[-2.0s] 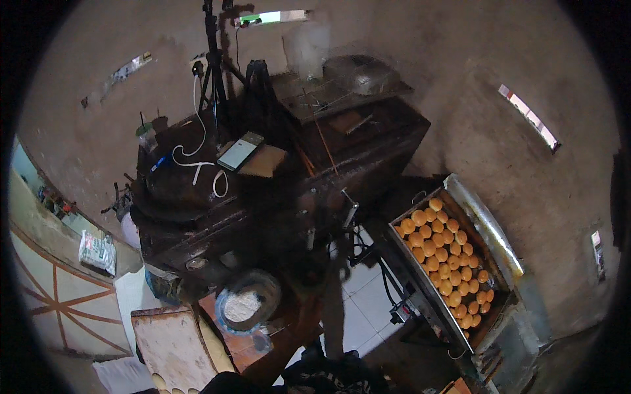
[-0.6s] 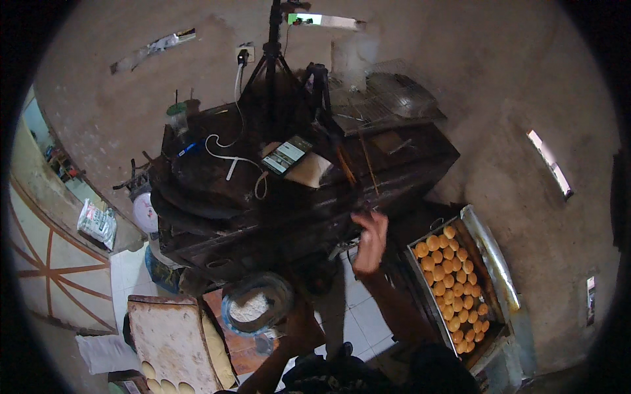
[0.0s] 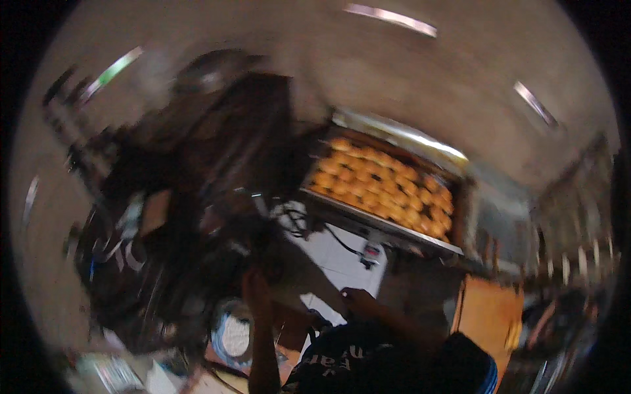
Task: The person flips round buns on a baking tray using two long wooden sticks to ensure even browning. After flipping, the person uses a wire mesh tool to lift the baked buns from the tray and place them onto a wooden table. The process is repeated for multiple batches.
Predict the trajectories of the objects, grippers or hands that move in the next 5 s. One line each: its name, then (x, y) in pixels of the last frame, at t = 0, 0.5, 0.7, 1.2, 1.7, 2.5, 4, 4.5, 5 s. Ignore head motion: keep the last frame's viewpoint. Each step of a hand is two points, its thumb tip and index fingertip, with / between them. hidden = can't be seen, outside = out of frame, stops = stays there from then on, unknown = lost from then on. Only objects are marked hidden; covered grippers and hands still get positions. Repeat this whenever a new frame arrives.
wire skimmer with wooden handle: (488, 239) (488, 239) (488, 239) (488, 239) (488, 239) (488, 239) (483, 236) (480, 232) (379, 230)
wire skimmer with wooden handle: (497, 242) (497, 242) (497, 242) (497, 242) (497, 242) (497, 242) (503, 243) (514, 262) (452, 226)
long thin wooden stick: hidden (343, 233) (381, 223) hidden hidden hidden hidden hidden hidden
left hand: (260, 279)/(256, 269) (342, 252)/(344, 247) (379, 240)/(379, 237) (396, 251)/(393, 246) (334, 257)/(333, 254) (204, 153)/(195, 153) (479, 253)/(471, 249) (471, 257)/(462, 247) (385, 273)/(376, 269)
right hand: (341, 298)/(341, 294) (453, 279)/(457, 277) (494, 272)/(499, 272) (515, 283)/(522, 282) (455, 269)/(455, 262) (397, 281)/(396, 275) (492, 262)/(493, 265) (494, 278)/(496, 277) (451, 260)/(451, 257)

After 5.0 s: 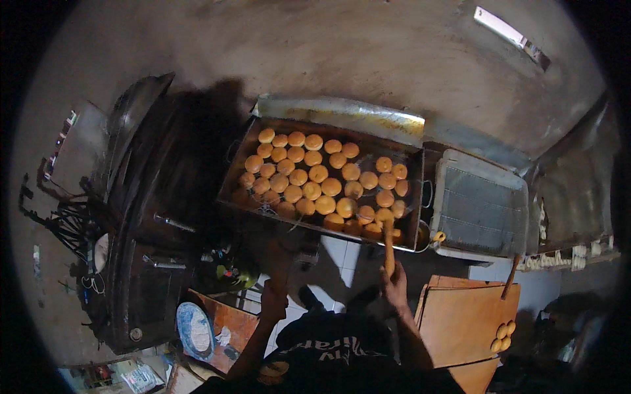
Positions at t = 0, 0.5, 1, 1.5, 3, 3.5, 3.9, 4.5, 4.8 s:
wire skimmer with wooden handle: (276, 239) (214, 241) (238, 219) (260, 228) (287, 223) (295, 204) (292, 207) hidden hidden
wire skimmer with wooden handle: (387, 223) (303, 196) (264, 217) (261, 225) (303, 242) (348, 251) (351, 243) (366, 244) (377, 261)
left hand: (288, 287)/(280, 281) (242, 288)/(237, 285) (260, 259)/(249, 246) (293, 265)/(281, 247) (293, 262)/(297, 252) (287, 235)/(291, 231) (290, 240)/(293, 234) (311, 246)/(312, 251) (317, 248)/(317, 258)
right hand: (383, 269)/(388, 262) (320, 229)/(324, 220) (285, 265)/(282, 260) (280, 280)/(282, 269) (297, 288)/(300, 275) (313, 281)/(323, 275) (318, 275)/(332, 267) (339, 278)/(347, 276) (348, 292)/(354, 288)

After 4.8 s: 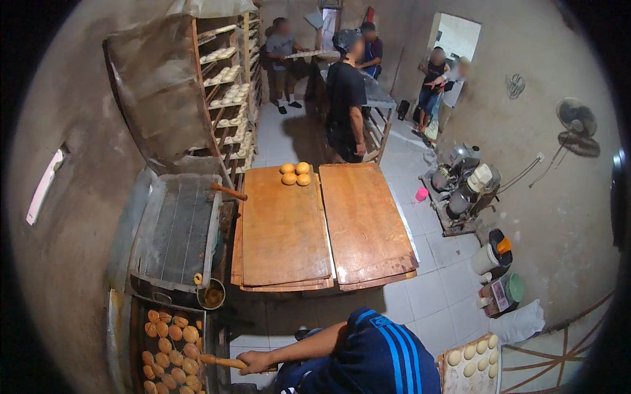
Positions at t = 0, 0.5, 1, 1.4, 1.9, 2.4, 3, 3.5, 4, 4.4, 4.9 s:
wire skimmer with wooden handle: (203, 358) (208, 349) (214, 348) (209, 354) outside (213, 353) (221, 353) (209, 346) (206, 336) stops
left hand: outside (225, 392)/(233, 391) (240, 389)/(239, 386) (227, 389)/(232, 385) outside outside outside outside outside outside outside
right hand: (241, 375)/(241, 367) (246, 362)/(248, 357) (251, 360)/(253, 354) (244, 370)/(247, 365) outside (250, 374)/(254, 370) (257, 369)/(261, 365) (246, 357)/(242, 346) (239, 341)/(238, 332) stops

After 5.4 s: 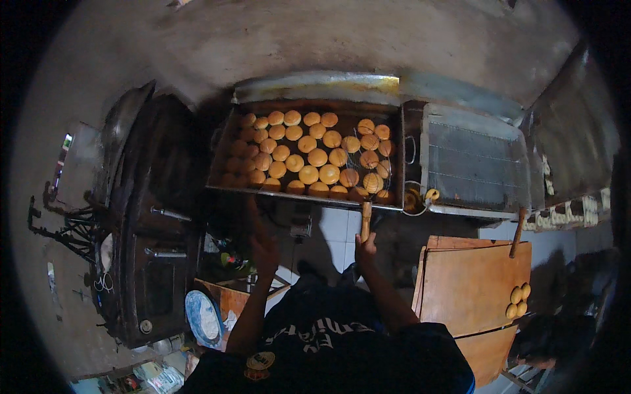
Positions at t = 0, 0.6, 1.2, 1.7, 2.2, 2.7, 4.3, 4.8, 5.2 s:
wire skimmer with wooden handle: (250, 199) (219, 195) (217, 175) (254, 158) (296, 184) (300, 184) (265, 190) (249, 189) (215, 187)
wire skimmer with wooden handle: (367, 203) (330, 149) (273, 112) (298, 150) (299, 184) (317, 180) (282, 189) (263, 182) (325, 165)
left hand: (273, 238)/(255, 231) (241, 234)/(227, 231) (242, 222)/(233, 213) (273, 196)/(271, 187) (292, 235)/(294, 227) (235, 265)/(233, 266) (252, 249)/(254, 245) (252, 235)/(255, 231) (228, 227)/(230, 225)
right hand: (357, 235)/(369, 235) (353, 196)/(364, 177) (300, 143)/(307, 130) (288, 198)/(292, 200) (284, 238)/(294, 232) (299, 249)/(317, 238) (251, 255)/(264, 247) (252, 248)/(264, 237) (329, 213)/(338, 214)

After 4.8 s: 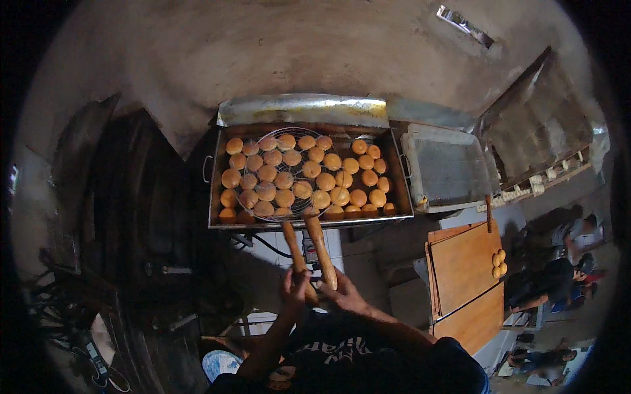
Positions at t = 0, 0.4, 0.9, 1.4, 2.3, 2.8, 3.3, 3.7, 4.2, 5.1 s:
wire skimmer with wooden handle: (286, 224) (239, 227) (244, 234) (234, 205) (255, 205) (256, 208) (255, 216) (247, 218) (237, 226) (229, 223)
wire skimmer with wooden handle: (311, 213) (358, 188) (315, 186) (326, 157) (321, 175) (327, 170) (334, 171) (326, 174) (314, 172) (299, 180)
left hand: (305, 272)/(302, 267) (268, 271)/(265, 268) (280, 271)/(276, 273) (272, 251)/(269, 255) (279, 246)/(272, 247) (279, 249)/(272, 251) (280, 253)/(273, 257) (273, 254)/(269, 259) (267, 264)/(262, 268) (255, 261)/(249, 262)
right hand: (320, 284)/(322, 270) (372, 231)/(375, 230) (343, 206)/(337, 201) (356, 186)/(354, 173) (342, 201)/(344, 193) (348, 199)/(350, 189) (359, 204)/(360, 190) (350, 197)/(352, 186) (357, 184)/(358, 185) (338, 180)/(332, 183)

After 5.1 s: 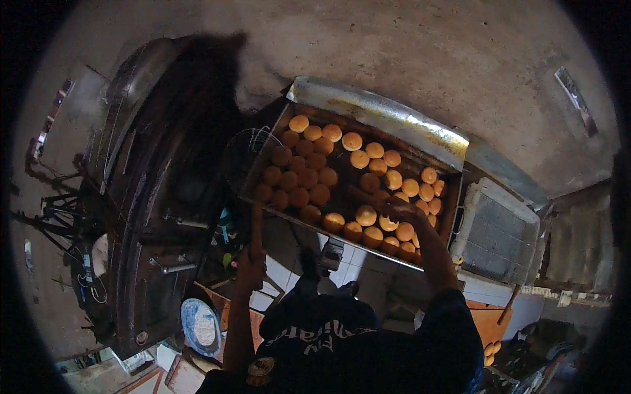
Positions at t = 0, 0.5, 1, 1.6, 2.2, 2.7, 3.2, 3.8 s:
wire skimmer with wooden handle: (257, 204) (263, 187) (253, 192) (262, 202) (293, 187) (298, 188) (319, 177) (353, 217)
wire skimmer with wooden handle: (348, 189) (335, 184) (350, 183) (378, 189) (379, 185) (375, 187) (477, 238) (499, 253)
bunch of round golden buns: (299, 172) (297, 168) (314, 162) (354, 164) (362, 151) (370, 145) (490, 203) (509, 231)
left hand: (265, 252)/(260, 248) (268, 247)/(263, 241) (259, 247)/(257, 247) (262, 246)/(266, 248) (287, 224)/(288, 224) (287, 224)/(288, 223) (306, 223)/(308, 220) (342, 253)/(340, 247)
right hand: (385, 208)/(380, 206) (366, 210)/(364, 197) (381, 214)/(381, 204) (388, 224)/(396, 216) (378, 226)/(387, 225) (361, 230)/(368, 229) (440, 266)/(442, 267) (471, 272)/(472, 277)

